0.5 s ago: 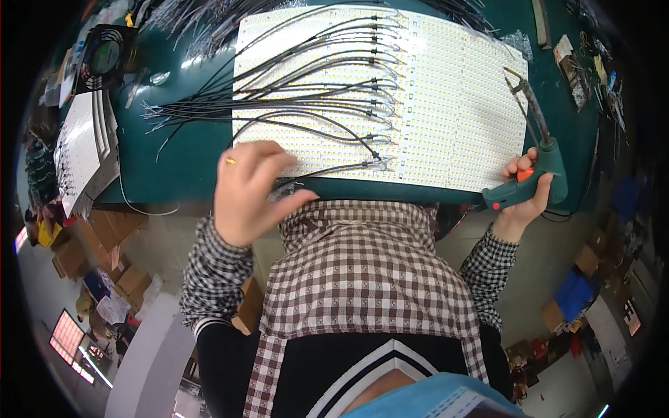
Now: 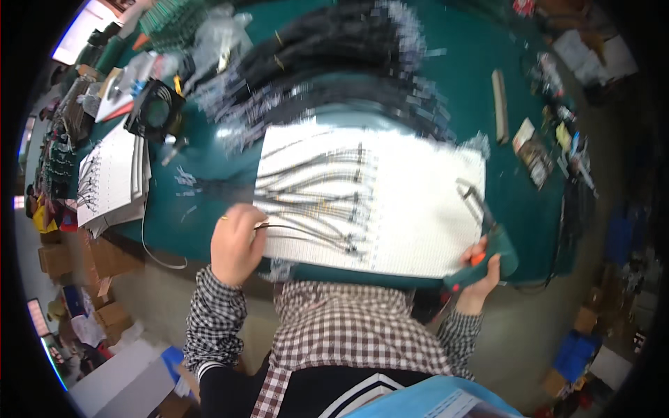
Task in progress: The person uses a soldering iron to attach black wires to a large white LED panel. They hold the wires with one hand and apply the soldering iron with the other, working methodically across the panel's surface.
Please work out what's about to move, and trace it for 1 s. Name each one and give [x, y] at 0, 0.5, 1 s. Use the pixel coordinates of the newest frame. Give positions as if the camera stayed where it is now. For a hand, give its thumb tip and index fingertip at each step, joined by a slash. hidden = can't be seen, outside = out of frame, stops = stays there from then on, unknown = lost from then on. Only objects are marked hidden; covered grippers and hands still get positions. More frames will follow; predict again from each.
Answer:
bunch of black wires soldered to LED panel: [291, 199] [301, 204] [310, 214]
left hand: [263, 229]/[260, 218] [277, 238]/[260, 175] [252, 228]/[258, 200]

